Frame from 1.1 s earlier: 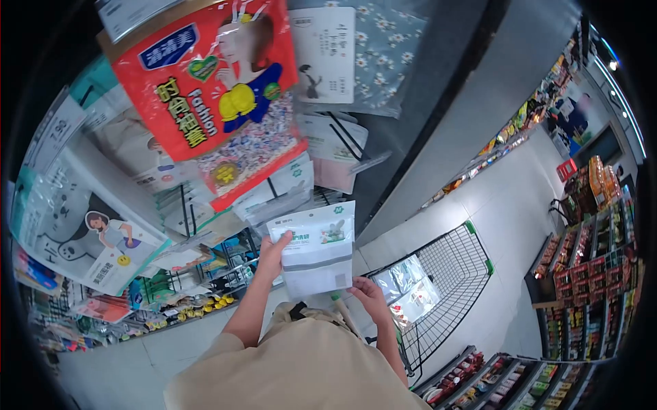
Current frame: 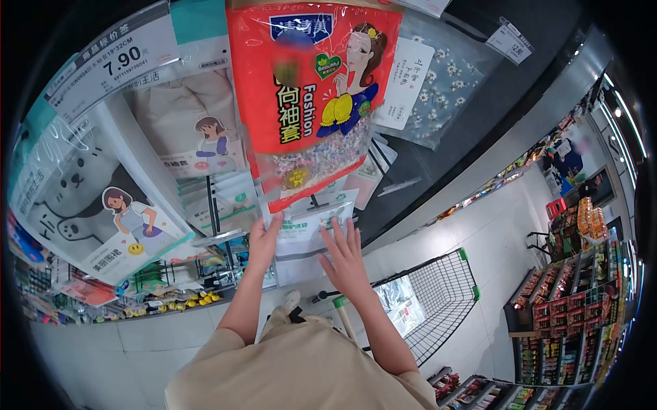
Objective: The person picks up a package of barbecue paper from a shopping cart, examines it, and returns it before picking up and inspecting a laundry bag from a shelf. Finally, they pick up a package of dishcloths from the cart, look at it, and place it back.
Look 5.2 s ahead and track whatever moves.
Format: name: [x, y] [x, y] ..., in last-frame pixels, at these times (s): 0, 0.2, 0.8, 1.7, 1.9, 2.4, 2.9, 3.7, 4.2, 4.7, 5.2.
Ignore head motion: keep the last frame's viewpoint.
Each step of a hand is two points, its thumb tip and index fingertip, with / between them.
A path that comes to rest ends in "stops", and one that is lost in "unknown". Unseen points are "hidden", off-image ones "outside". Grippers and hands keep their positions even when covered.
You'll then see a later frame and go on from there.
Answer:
white mesh laundry bag package with green label: [307, 241] [303, 239] [300, 236] [301, 208] [306, 212] stops
left hand: [277, 213]/[286, 213] [277, 215]/[285, 216] [278, 215]/[283, 213] [257, 236]/[259, 246] [277, 254]/[281, 265] [384, 290]/[381, 286] [376, 293]/[386, 287] [377, 292]/[386, 288] [380, 292]/[389, 288] [379, 293]/[387, 289] [375, 292]/[383, 289]
right hand: [323, 256]/[325, 229] [314, 247]/[316, 219] [305, 236]/[309, 216] [321, 247]/[328, 220] [347, 263]/[355, 244] [404, 333]/[409, 329] [400, 334]/[400, 334] [374, 308]/[376, 319] [375, 309]/[375, 319] [376, 309]/[375, 315] [401, 312]/[400, 312]

